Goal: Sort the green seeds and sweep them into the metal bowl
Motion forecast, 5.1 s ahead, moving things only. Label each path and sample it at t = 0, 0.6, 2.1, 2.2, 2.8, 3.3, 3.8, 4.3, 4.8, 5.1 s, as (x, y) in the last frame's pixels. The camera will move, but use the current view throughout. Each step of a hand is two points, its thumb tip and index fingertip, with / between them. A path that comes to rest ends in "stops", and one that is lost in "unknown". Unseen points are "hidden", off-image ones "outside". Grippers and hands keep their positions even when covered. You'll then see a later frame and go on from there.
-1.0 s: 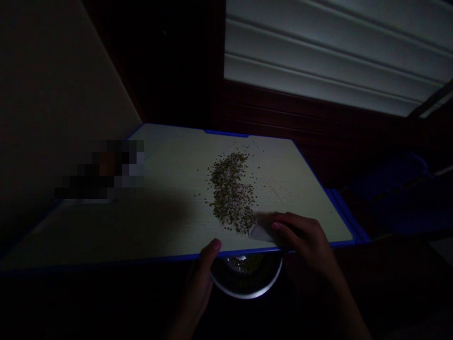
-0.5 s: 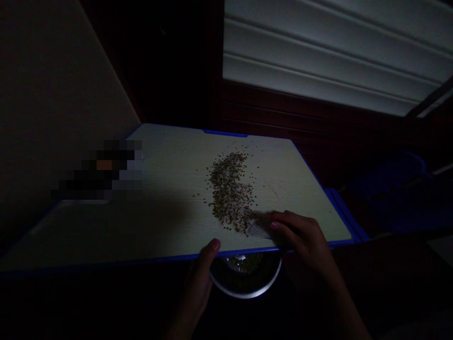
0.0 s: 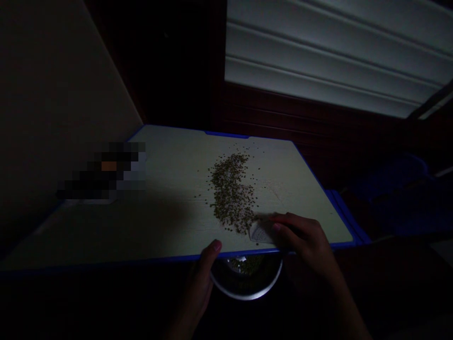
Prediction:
clear plastic protractor scraper: (263, 232) (265, 234) (260, 239) (259, 238) (270, 219) (267, 228) (265, 233) (263, 237) (264, 237) (267, 222)
left hand: (215, 239)/(221, 232) (217, 237)/(222, 230) (215, 239)/(221, 235) (216, 240)/(222, 237) (215, 239)/(218, 233) (215, 239)/(220, 234) (215, 239)/(219, 233) (213, 240)/(214, 234) (213, 241)/(214, 234) (212, 241)/(210, 234)
right hand: (275, 226)/(268, 222) (277, 228)/(271, 224) (272, 233)/(263, 227) (273, 234)/(264, 228) (282, 213)/(276, 210) (279, 222)/(272, 219) (276, 227)/(270, 225) (277, 231)/(269, 229) (278, 231)/(271, 229) (280, 219)/(274, 216)

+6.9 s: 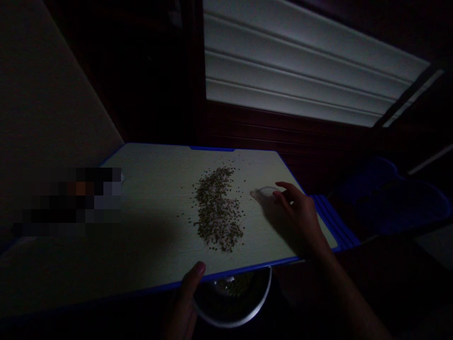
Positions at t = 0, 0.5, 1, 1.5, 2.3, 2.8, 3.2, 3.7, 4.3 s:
clear plastic protractor scraper: (268, 193) (252, 197) (251, 216) (253, 233) (253, 224) (256, 229) (258, 230) (267, 243) (258, 255)
left hand: (198, 260)/(195, 252) (201, 263)/(204, 255) (200, 262)/(202, 251) (201, 262)/(204, 253) (201, 260)/(205, 249) (201, 261)/(205, 250) (201, 260)/(204, 249) (201, 260)/(206, 250) (202, 260)/(209, 252)
right hand: (277, 193)/(275, 185) (259, 194)/(256, 193) (254, 205)/(253, 207) (248, 221)/(247, 218) (261, 219)/(255, 217) (264, 224)/(258, 222) (268, 223)/(263, 220) (272, 235)/(275, 235) (258, 245)/(262, 247)

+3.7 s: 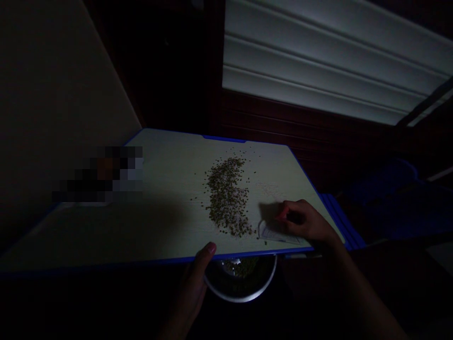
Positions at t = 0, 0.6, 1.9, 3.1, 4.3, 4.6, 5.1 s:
clear plastic protractor scraper: (275, 231) (266, 241) (267, 226) (270, 218) (270, 228) (269, 235) (266, 243)
right hand: (280, 224)/(283, 225) (267, 232)/(270, 235) (273, 219)/(273, 221) (280, 209)/(277, 210) (276, 221)/(273, 221) (274, 226)/(270, 229) (270, 234)/(267, 235)

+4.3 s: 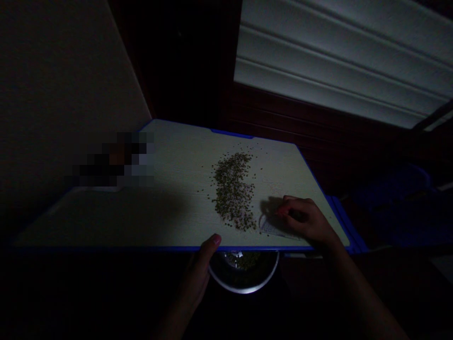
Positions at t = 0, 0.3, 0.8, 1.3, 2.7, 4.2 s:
clear plastic protractor scraper: (274, 225) (273, 232) (271, 239) (271, 216) (267, 216) (269, 224)
right hand: (281, 218)/(278, 218) (278, 223)/(274, 225) (275, 231)/(272, 231) (280, 210)/(276, 210) (279, 211)/(269, 209) (281, 217)/(274, 219)

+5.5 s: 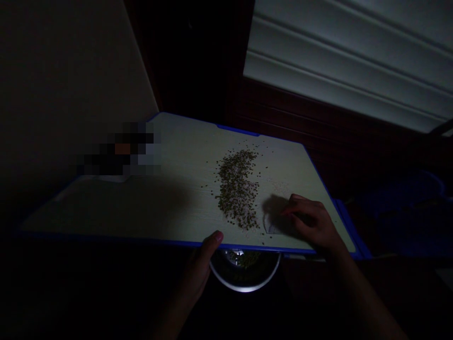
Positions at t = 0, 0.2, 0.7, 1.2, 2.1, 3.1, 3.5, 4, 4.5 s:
clear plastic protractor scraper: (275, 224) (274, 225) (272, 223) (271, 226) (272, 231) (276, 235) (275, 237) (273, 237) (272, 222)
right hand: (288, 215)/(283, 217) (287, 218)/(280, 221) (284, 218)/(277, 219) (285, 222)/(275, 222) (282, 224)/(273, 226) (287, 228)/(282, 229) (284, 228)/(278, 230) (282, 230)/(275, 232) (284, 215)/(278, 216)

